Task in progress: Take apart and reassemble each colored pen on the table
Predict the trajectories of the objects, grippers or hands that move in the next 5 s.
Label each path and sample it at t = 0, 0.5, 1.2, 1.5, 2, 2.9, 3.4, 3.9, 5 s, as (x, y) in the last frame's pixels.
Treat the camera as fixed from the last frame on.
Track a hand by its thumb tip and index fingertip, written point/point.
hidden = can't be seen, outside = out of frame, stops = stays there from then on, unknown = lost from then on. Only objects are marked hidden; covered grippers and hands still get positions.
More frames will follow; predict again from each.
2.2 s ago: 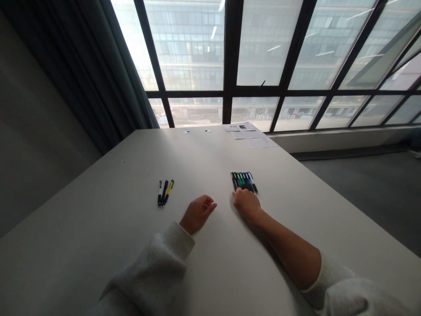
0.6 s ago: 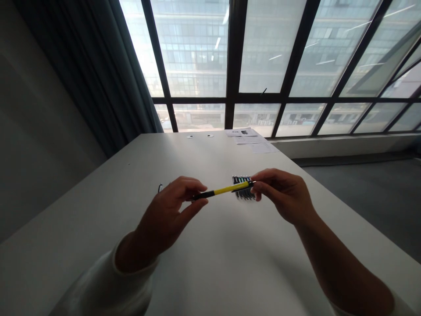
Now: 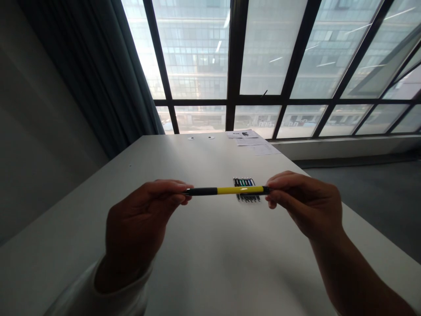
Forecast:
yellow pen with black grip: (226, 190) (227, 190) (225, 192) (226, 193) (225, 195) (222, 197) (220, 199) (210, 211) (217, 215)
silver pen tip cone: (185, 191) (185, 194) (187, 194) (190, 196) (190, 197) (187, 199) (185, 199) (202, 180) hidden
left hand: (188, 191)/(185, 188) (187, 192)/(185, 191) (186, 192)/(187, 199) (184, 193)/(188, 204) (183, 193)/(187, 209) (180, 192)/(182, 217) (180, 190)/(180, 219) (206, 195)/(205, 193) (226, 219)/(229, 212)
right hand: (270, 197)/(272, 187) (271, 191)/(269, 184) (267, 188)/(265, 193) (267, 188)/(264, 198) (265, 187)/(265, 202) (260, 187)/(268, 210) (259, 194)/(268, 219) (209, 244)/(223, 249) (228, 208)/(233, 223)

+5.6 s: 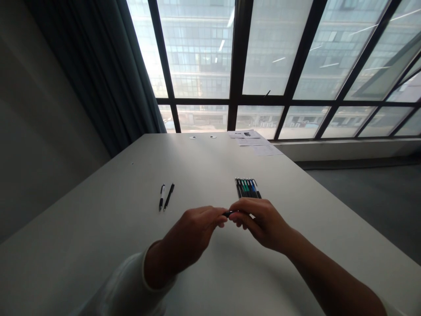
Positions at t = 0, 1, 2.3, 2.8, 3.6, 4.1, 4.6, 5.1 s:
yellow pen with black grip: (223, 214) (218, 216) (217, 215) (214, 218) stops
silver pen tip cone: (231, 212) (229, 211) (233, 210) (234, 209) hidden hidden hidden (240, 213)
left hand: (224, 218)/(234, 219) (227, 220)/(227, 218) (225, 218)/(225, 216) stops
right hand: (233, 216)/(230, 219) (231, 217)/(228, 212) (234, 216)/(230, 213) (235, 215)/(232, 211) (243, 213)/(240, 215) (239, 214)/(238, 209) (234, 208)/(232, 205) (252, 216)/(249, 209)

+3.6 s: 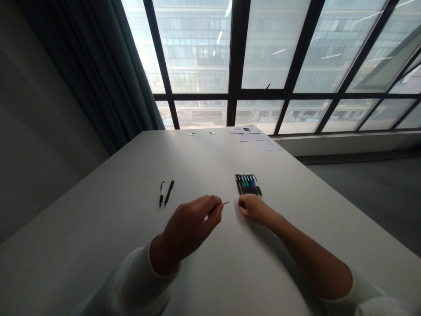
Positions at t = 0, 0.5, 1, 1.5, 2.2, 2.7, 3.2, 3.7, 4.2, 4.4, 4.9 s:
yellow pen with black grip: (211, 212) (211, 213) (212, 212) (212, 212) (212, 211) (213, 212) (211, 212) (210, 202) (212, 199) (212, 199) (217, 202)
thin black ink refill: (225, 203) (226, 204) (226, 203) (226, 204) (226, 204) (229, 205) (230, 199) (256, 221) (255, 220) stops
small metal pen spring: hidden hidden (229, 202) hidden hidden hidden (242, 215) stops
left hand: (220, 208)/(221, 210) (221, 209)/(221, 211) (222, 209)/(222, 210) (222, 209)/(221, 211) (222, 209)/(221, 212) (224, 210)/(222, 214) (226, 207)/(224, 211) (218, 199)/(221, 199) (220, 199)/(222, 199) (221, 199)/(222, 199) (211, 191)/(209, 183)
right hand: (243, 208)/(239, 210) (239, 208)/(238, 204) (233, 203)/(231, 200) (252, 211)/(248, 204) (250, 214)/(253, 219) (236, 205)/(237, 206) (240, 194)/(239, 192) (246, 211)/(251, 211) (250, 211)/(252, 214) (248, 208)/(252, 213) (224, 224)/(230, 227)

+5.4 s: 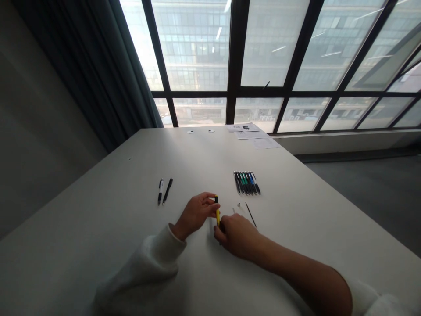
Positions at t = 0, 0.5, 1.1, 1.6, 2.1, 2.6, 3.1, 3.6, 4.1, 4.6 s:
yellow pen with black grip: (218, 215) (223, 221) (223, 224) (224, 225) (224, 225) (224, 225) (219, 224) (222, 200) (227, 211) (230, 213)
thin black ink refill: (251, 214) (251, 214) (251, 214) (251, 214) (251, 214) (251, 214) (250, 210) (263, 219) (280, 203) (282, 202)
left hand: (222, 204)/(218, 199) (225, 216)/(225, 211) (216, 205)/(208, 210) (193, 197)/(183, 203) (193, 198)/(184, 203) (199, 199)/(190, 205) (223, 217)/(217, 219) (222, 202)/(222, 200) (224, 210)/(231, 210) (224, 211)/(232, 210)
right hand: (217, 227)/(223, 235) (225, 236)/(226, 235) (226, 233)/(233, 241) (265, 190)/(270, 202) (261, 192)/(267, 204) (257, 196)/(263, 207) (253, 216)/(256, 220) (271, 228)/(267, 224) (272, 204)/(274, 203) (271, 210)/(272, 217)

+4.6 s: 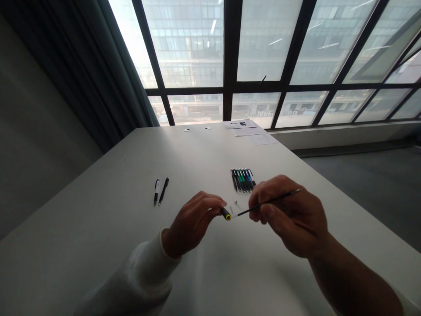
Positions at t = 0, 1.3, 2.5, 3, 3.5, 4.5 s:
yellow pen with black grip: (223, 212) (223, 205) (214, 201) (216, 206) (226, 216) (225, 214)
thin black ink refill: (268, 202) hidden (210, 175) (212, 178) (231, 196) (230, 195)
small metal pen spring: (232, 210) (232, 210) hidden hidden (236, 191) hidden
left hand: (218, 210)/(225, 208) (222, 207)/(222, 208) (215, 197)/(217, 191) (216, 201)/(219, 195) (229, 218)/(229, 213) (227, 215)/(228, 210)
right hand: (262, 208)/(262, 216) (236, 200)/(237, 202) (227, 208)/(232, 208) (234, 231)/(236, 226) (238, 193)/(241, 193) (235, 195)/(236, 194)

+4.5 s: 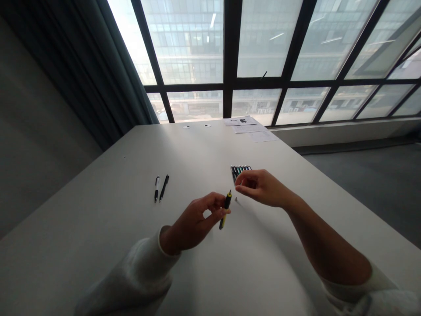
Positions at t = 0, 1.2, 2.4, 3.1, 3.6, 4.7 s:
yellow pen with black grip: (225, 211) (223, 211) (225, 207) (217, 204) (214, 203) (205, 188)
silver pen tip cone: (236, 199) (234, 189) (239, 194) (237, 194) (232, 196) hidden
left hand: (227, 211)/(228, 207) (226, 211)/(227, 207) (226, 212)/(228, 208) (222, 207)/(226, 201) (220, 206)/(222, 198) (206, 202)/(190, 156)
right hand: (236, 192)/(237, 191) (235, 194)/(234, 196) (241, 200)/(236, 195) (235, 196)/(239, 197) (231, 197)/(240, 202) (207, 218)/(214, 240)

